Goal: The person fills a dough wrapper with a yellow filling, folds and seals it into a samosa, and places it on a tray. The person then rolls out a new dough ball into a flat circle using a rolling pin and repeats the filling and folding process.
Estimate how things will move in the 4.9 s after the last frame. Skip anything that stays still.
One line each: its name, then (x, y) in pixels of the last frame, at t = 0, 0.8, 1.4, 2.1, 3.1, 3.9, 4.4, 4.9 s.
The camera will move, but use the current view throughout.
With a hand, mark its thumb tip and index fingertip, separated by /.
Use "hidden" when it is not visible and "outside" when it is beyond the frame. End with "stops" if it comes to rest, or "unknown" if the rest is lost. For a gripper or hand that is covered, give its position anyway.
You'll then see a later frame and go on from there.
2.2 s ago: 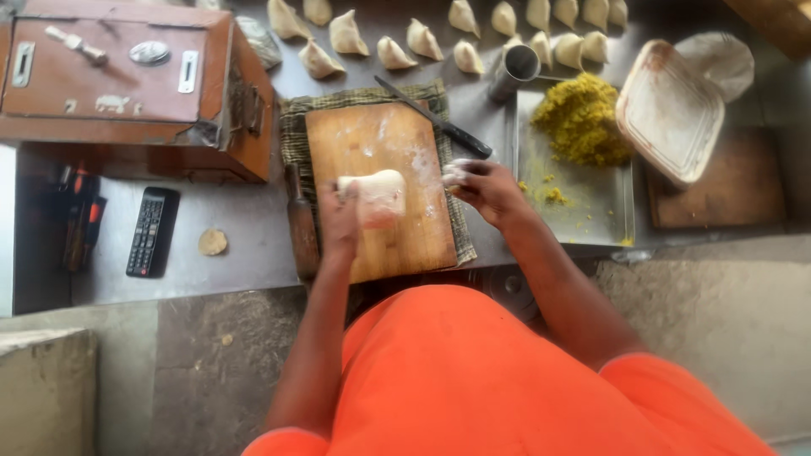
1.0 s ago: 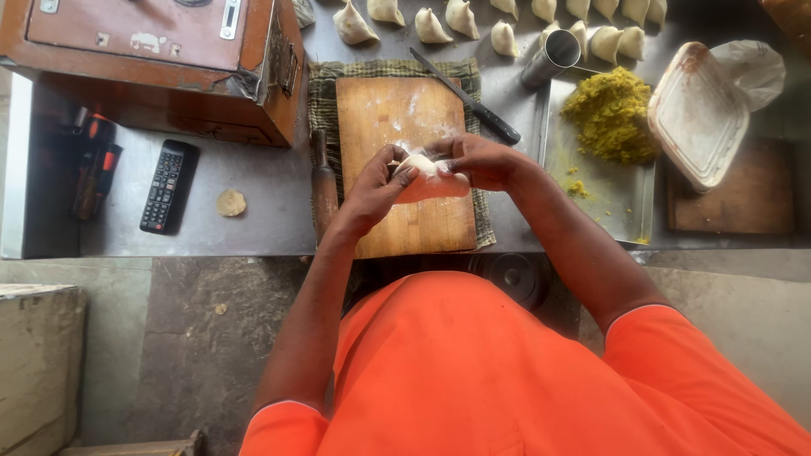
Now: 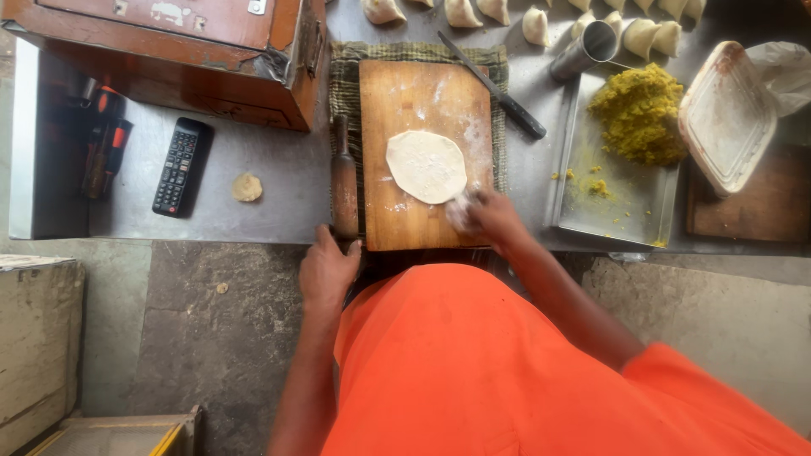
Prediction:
flat white dough sheet: (426, 166) (426, 166) (426, 166) (426, 166) (426, 166) (426, 166) (416, 148) (429, 144)
wooden rolling pin: (345, 194) (449, 149) (453, 124) (434, 62) (447, 153) (430, 84) (444, 233) (414, 271)
left hand: (359, 241)/(322, 232) (407, 142)/(383, 154) (407, 153)/(387, 151) (385, 46)/(363, 43) (407, 159)/(378, 144) (377, 81)/(359, 78) (403, 224)/(380, 245) (391, 255)/(370, 278)
right hand: (468, 203)/(469, 193) (496, 151)/(498, 134) (481, 153)/(491, 122) (469, 62)/(481, 40) (475, 143)/(485, 111) (459, 83)/(479, 53) (437, 120)/(437, 101) (422, 118)/(428, 102)

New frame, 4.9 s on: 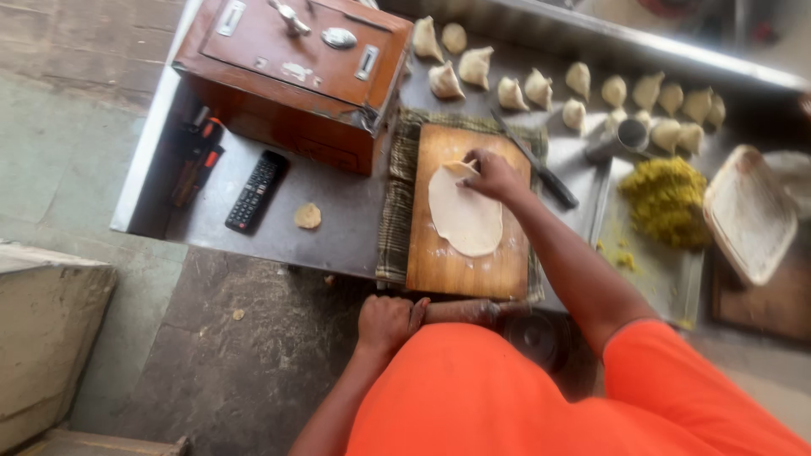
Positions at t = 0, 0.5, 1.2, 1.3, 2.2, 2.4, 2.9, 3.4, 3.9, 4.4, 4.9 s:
flat white dough sheet: (464, 209) (437, 248) (477, 212) (477, 212) (477, 212) (477, 212) (477, 212) (473, 220) (476, 223) (467, 241) (447, 205)
wooden rolling pin: (456, 313) (449, 338) (462, 299) (488, 271) (484, 227) (484, 205) (475, 209) (494, 298) (476, 311) (451, 320) (443, 321)
left hand: (427, 303)/(403, 325) (423, 318)/(393, 336) (437, 270)/(412, 287) (448, 244)/(426, 252) (452, 222)/(431, 224) (448, 177)/(432, 176) (447, 204)/(427, 194) (458, 266)/(445, 281) (438, 281)/(423, 300) (419, 282)/(402, 298) (413, 284)/(396, 301)
right hand: (463, 184)/(469, 171) (444, 231)/(443, 223) (515, 291)/(515, 285) (537, 272)/(538, 262) (521, 247)/(524, 229) (530, 204)/(537, 190) (505, 220)/(526, 192) (476, 176)/(479, 156) (476, 190)/(472, 175) (455, 219)/(445, 211) (469, 262)/(464, 259)

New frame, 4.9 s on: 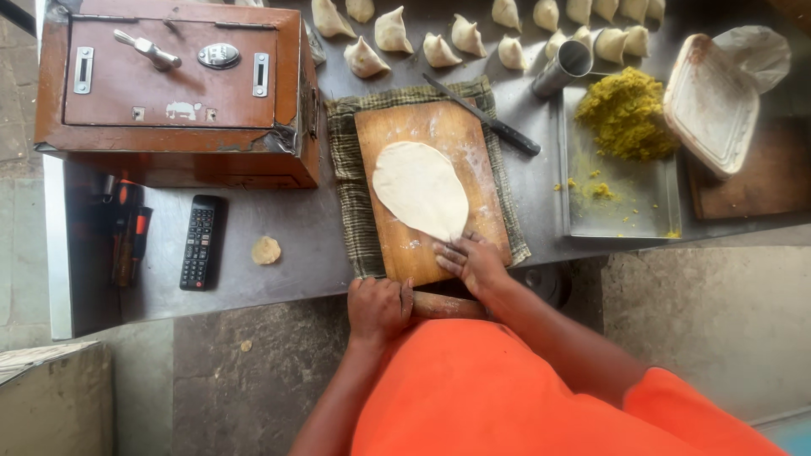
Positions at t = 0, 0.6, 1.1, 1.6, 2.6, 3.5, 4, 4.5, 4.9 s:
wooden rolling pin: (447, 307) (440, 172) (431, 182) (443, 207) (422, 156) (414, 174) (454, 259) (473, 252) (449, 199)
left hand: (408, 280)/(395, 299) (396, 172)/(378, 175) (391, 177)/(367, 174) (404, 214)/(387, 217) (384, 139)/(363, 142) (373, 159)/(358, 158) (435, 277)/(411, 279) (454, 254)/(421, 242) (417, 207)/(391, 211)
right hand: (456, 238)/(450, 235) (492, 156)/(497, 140) (467, 150)/(470, 119) (487, 186)/(486, 175) (461, 124)/(467, 110) (446, 141)/(449, 117) (490, 234)/(489, 218) (494, 219)/(493, 187) (487, 165)/(484, 153)

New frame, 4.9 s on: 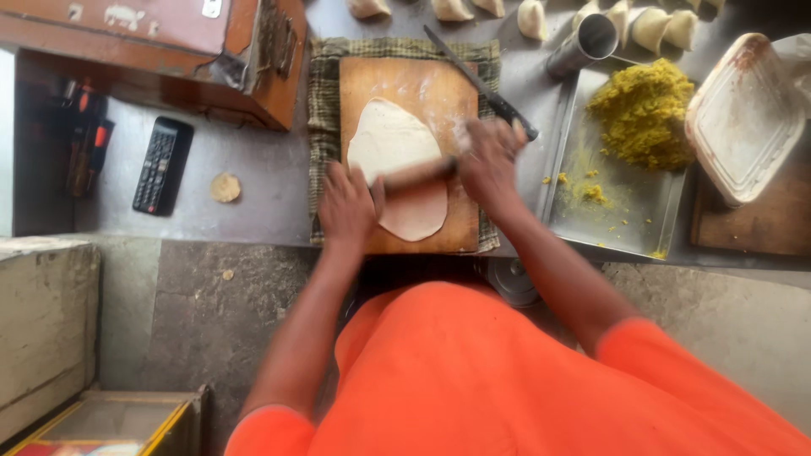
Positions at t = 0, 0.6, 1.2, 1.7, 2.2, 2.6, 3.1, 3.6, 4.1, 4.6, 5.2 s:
flat white dough sheet: (397, 166) (397, 166) (409, 159) (403, 183) (365, 170) (413, 165) (415, 157) (415, 157) (398, 199) (403, 189) (421, 191)
wooden rolling pin: (417, 176) (441, 236) (424, 270) (413, 290) (399, 303) (397, 291) (421, 157) (417, 96) (396, 187) (410, 189) (422, 222)
left hand: (376, 177)/(349, 175) (417, 240)/(388, 257) (396, 257)/(373, 279) (384, 268)/(359, 283) (383, 275)/(352, 285) (384, 267)/(358, 281) (372, 131)/(352, 138) (368, 74)/(349, 64) (352, 160)/(340, 182) (355, 175)/(344, 200) (378, 208)/(357, 229)
right hand: (469, 148)/(469, 134) (469, 196)/(471, 172) (390, 94)/(397, 78) (390, 155)/(390, 134) (421, 180)/(424, 161) (424, 239)/(422, 239) (485, 154)/(495, 132) (472, 87)/(490, 56) (405, 214)/(413, 169) (397, 211)/(383, 199) (442, 174)/(438, 173)

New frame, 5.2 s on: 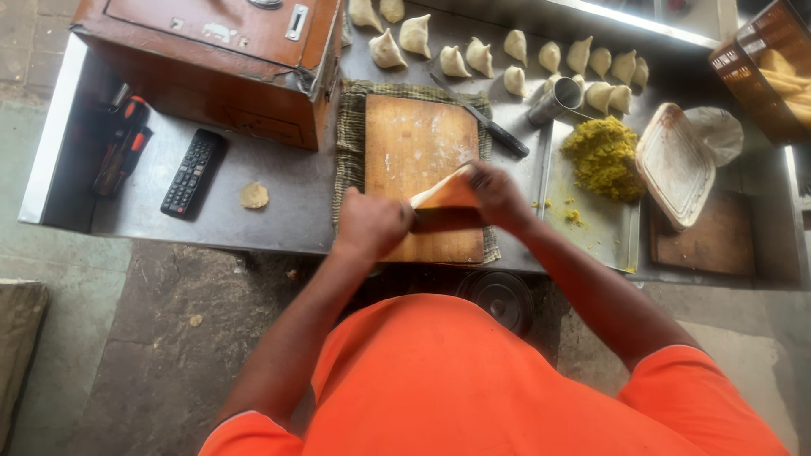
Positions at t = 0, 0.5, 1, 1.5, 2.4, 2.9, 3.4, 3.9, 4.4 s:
flat white dough sheet: (445, 193) (455, 217) (401, 165) (411, 176) (411, 176) (411, 176) (414, 189) (412, 198) (407, 195)
wooden rolling pin: (446, 219) (423, 283) (404, 282) (412, 259) (422, 232) (410, 140) (412, 170) (419, 181) (427, 246)
left hand: (409, 208)/(388, 229) (381, 263)/(366, 282) (369, 259)/(353, 277) (373, 223)/(356, 244) (389, 234)/(368, 230) (373, 97)/(353, 98) (382, 167)/(370, 170) (387, 171)/(380, 170) (385, 230)/(378, 229)
right hand: (463, 177)/(457, 179) (448, 182)/(442, 190) (433, 213)/(428, 213) (452, 248)/(456, 247) (462, 240)/(467, 221) (455, 108)/(463, 93) (449, 176)/(454, 163) (393, 159)/(402, 137) (392, 150)/(397, 140)

